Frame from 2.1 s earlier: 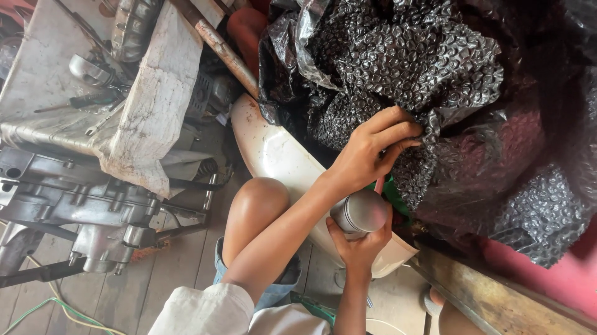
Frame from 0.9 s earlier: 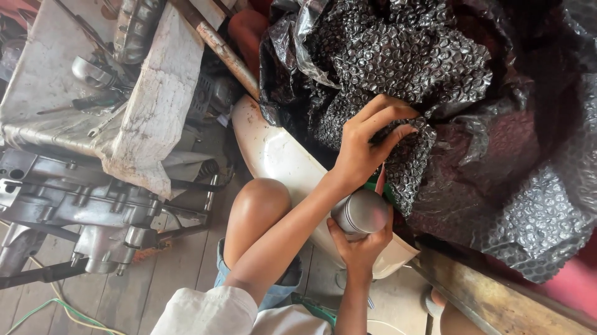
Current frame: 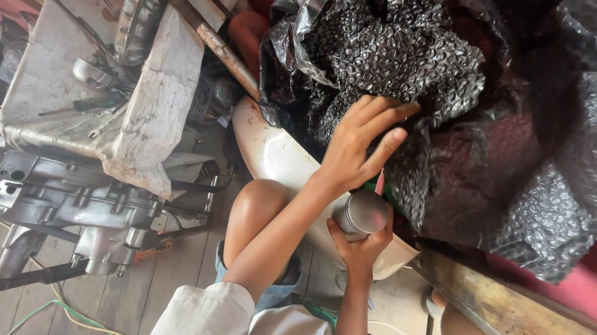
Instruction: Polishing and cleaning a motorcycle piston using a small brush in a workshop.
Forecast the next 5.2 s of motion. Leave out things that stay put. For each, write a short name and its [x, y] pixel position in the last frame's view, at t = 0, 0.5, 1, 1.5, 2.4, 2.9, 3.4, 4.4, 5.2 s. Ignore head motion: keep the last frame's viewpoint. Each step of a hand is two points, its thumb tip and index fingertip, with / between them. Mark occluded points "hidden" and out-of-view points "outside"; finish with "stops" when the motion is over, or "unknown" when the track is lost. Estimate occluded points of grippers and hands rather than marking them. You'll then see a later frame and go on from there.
black bubble wrap sheet: [409, 88] [407, 86] [418, 88] [421, 85] [418, 91] [422, 97] [423, 88] [428, 92] [419, 103]
left hand: [400, 126]/[412, 109] [341, 124]/[386, 94] [345, 117]/[378, 90] [393, 126]/[393, 94] [392, 116]/[399, 111] [386, 111]/[391, 117] [386, 112]/[394, 101] [383, 109]/[383, 109] [372, 99]/[378, 112]

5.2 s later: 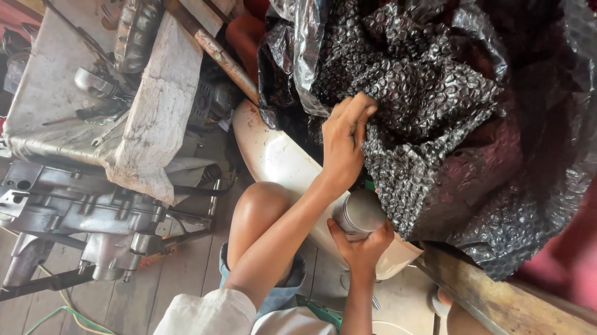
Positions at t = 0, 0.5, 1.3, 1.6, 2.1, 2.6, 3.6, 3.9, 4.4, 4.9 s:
black bubble wrap sheet: [415, 104] [429, 95] [428, 94] [430, 95] [431, 96] [420, 89] stops
left hand: [367, 101]/[374, 114] [392, 118]/[376, 106] [381, 118]/[376, 114] [379, 118]/[378, 113] [379, 118]/[377, 117] [389, 122]/[379, 98] [384, 117]/[382, 117] [383, 118]/[380, 120] [390, 120]/[383, 110] [387, 121]/[391, 109]

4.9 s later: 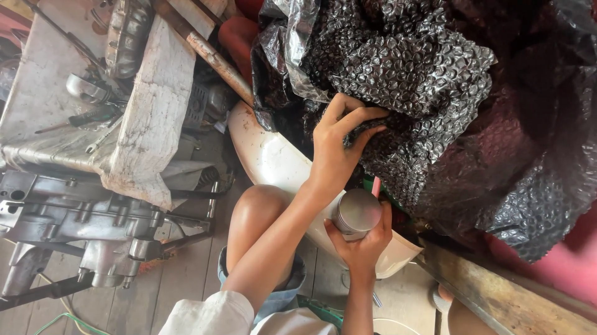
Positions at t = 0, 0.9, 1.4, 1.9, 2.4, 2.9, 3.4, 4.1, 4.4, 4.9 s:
left hand: [381, 121]/[384, 110] [377, 116]/[378, 117] [386, 123]/[385, 112] [384, 123]/[384, 118] [378, 117]/[378, 120] [383, 122]/[389, 117] [385, 121]/[384, 123] [394, 132]/[389, 121] [390, 126]/[385, 123] [394, 127]/[381, 126]

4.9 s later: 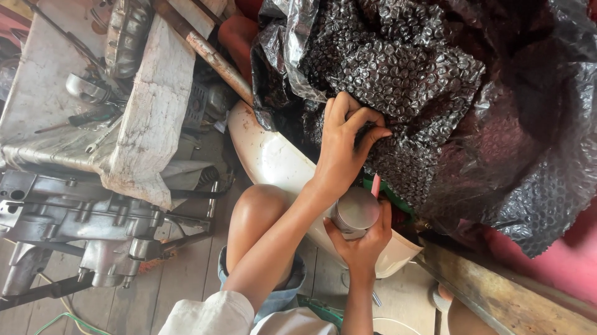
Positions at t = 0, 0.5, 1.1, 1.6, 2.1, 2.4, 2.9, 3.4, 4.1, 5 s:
black bubble wrap sheet: [410, 93] [413, 89] [410, 85] [410, 88] [414, 90] [430, 87] [420, 90] [416, 90] [413, 91] [410, 93]
left hand: [393, 126]/[380, 124] [379, 118]/[379, 118] [379, 121]/[383, 106] [374, 114]/[375, 115] [372, 112]/[375, 111] [404, 148]/[396, 117] [396, 138]/[397, 120] [397, 145]/[402, 130] [394, 138]/[393, 132] [388, 131]/[382, 134]

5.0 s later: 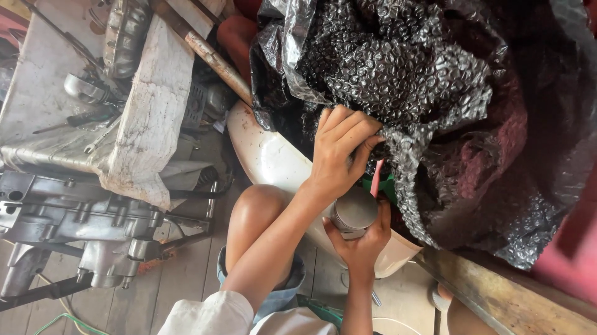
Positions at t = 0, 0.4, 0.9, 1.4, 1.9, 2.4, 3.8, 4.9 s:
left hand: [389, 130]/[383, 133] [389, 131]/[385, 131] [384, 131]/[393, 136] [387, 131]/[388, 128] [388, 134]/[389, 132] [389, 131]/[388, 131] [399, 139]/[384, 132] [372, 73]/[355, 47]

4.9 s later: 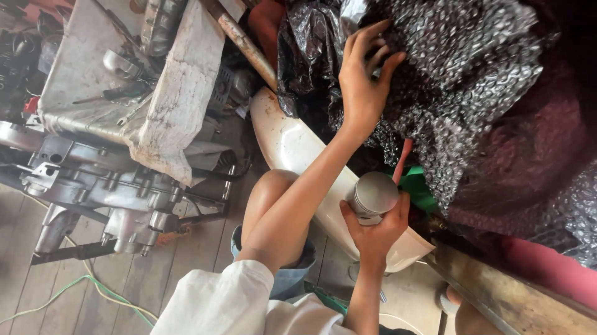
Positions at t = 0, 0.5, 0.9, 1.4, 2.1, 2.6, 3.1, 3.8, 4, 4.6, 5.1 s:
small pink brush: [402, 162] [403, 164] [401, 167] [399, 170] [400, 170] [399, 170] stops
black bubble wrap sheet: [451, 76] [451, 78] [452, 82] [456, 86] [461, 84] [449, 79] [456, 87] [476, 98] [475, 97] [469, 97] [469, 97]
left hand: [404, 54]/[390, 25] [396, 50]/[390, 37] [393, 57]/[394, 37] [398, 60]/[405, 46] [403, 61]/[399, 42] [376, 59]/[377, 46] [377, 63]/[380, 51] [410, 64]/[406, 55] [408, 73]/[421, 49] [438, 73]/[439, 56] [437, 75]/[437, 63]

